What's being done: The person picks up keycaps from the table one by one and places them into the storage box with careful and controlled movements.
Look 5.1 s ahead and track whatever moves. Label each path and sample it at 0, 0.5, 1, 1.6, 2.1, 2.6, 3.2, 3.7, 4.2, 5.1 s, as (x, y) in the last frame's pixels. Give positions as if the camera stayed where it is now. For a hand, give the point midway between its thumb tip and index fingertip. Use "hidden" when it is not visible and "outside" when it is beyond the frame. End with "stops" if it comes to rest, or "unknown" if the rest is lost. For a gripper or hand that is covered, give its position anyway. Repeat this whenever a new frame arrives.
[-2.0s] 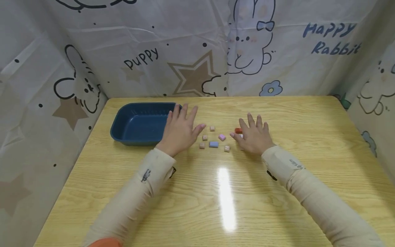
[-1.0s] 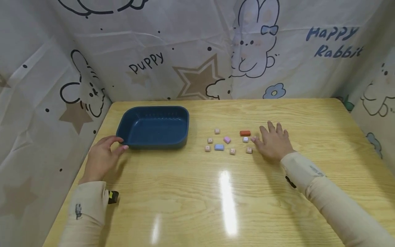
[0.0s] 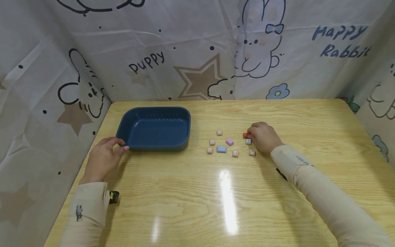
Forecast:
red keycap: (246, 135) (246, 135) (215, 121) (196, 129) (181, 136) stops
blue keycap: (222, 149) (222, 149) (222, 149) (222, 149) (222, 149) (222, 149) (221, 149) (221, 149) (210, 131) (169, 133)
right hand: (243, 134) (242, 135) (211, 123) (173, 127) (189, 121) (213, 134) (218, 149) (217, 149) (207, 133) (167, 133)

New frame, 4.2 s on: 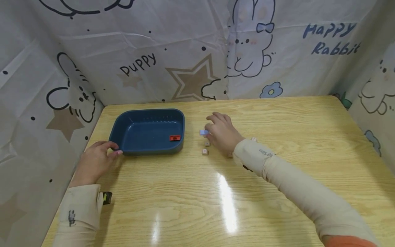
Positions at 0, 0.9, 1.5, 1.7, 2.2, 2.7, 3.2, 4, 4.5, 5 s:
blue keycap: (204, 132) (162, 136) (173, 145) stops
beige keycap: (254, 139) (254, 139) (254, 139) (254, 139) (254, 139) (255, 140) (255, 139) (198, 123) (173, 128) (160, 144)
right hand: (201, 134) (161, 136) (175, 128) (193, 123) (231, 130) (249, 140) (247, 138) (194, 124) (171, 129) (171, 129)

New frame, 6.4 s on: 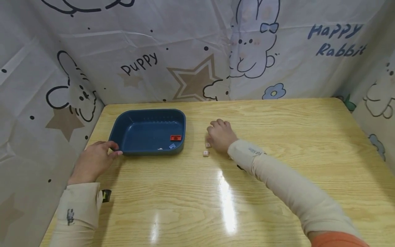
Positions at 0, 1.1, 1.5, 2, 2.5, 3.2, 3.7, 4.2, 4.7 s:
beige keycap: (207, 145) (208, 145) (208, 145) hidden hidden (168, 144) stops
right hand: (204, 135) (204, 144) (205, 145) (204, 138) (173, 127) (176, 126) (210, 126) (210, 134) (210, 135)

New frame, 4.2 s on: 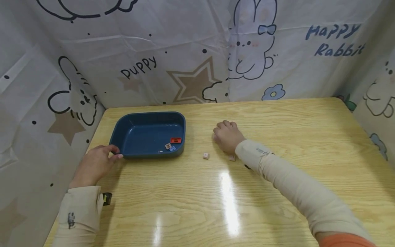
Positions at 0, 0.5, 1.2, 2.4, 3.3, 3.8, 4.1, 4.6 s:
beige keycap: (214, 137) (214, 136) (213, 138) (173, 133) (179, 144) stops
right hand: (210, 135) (210, 136) (209, 138) (170, 132) (201, 128) (227, 130) (237, 138) (238, 145)

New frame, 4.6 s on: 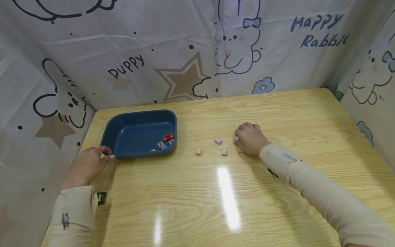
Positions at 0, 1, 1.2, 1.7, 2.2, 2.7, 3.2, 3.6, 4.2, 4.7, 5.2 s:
white keycap: (236, 139) (202, 128) (190, 128) (167, 131) (148, 137) stops
pink keycap: (218, 141) hidden hidden hidden hidden hidden hidden (218, 140) (218, 141) (212, 136) (190, 129)
right hand: (229, 140) (197, 129) (185, 129) (162, 131) (168, 130) (187, 128) (207, 133) (213, 141) (212, 141) (206, 137) (187, 129)

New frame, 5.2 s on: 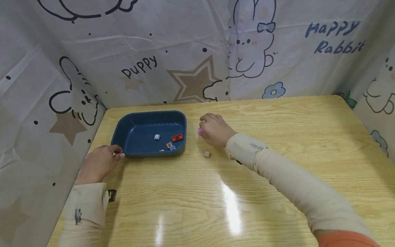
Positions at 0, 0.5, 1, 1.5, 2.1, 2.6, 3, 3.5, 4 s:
pink keycap: (200, 130) (178, 131) (174, 135) (177, 143) stops
beige keycap: (207, 154) (207, 154) (207, 154) (207, 154) (207, 154) (207, 153) (207, 153) (205, 150) (192, 141)
right hand: (197, 131) (176, 131) (173, 133) (189, 132) (202, 149) (202, 154) (202, 154) (201, 149) (189, 140)

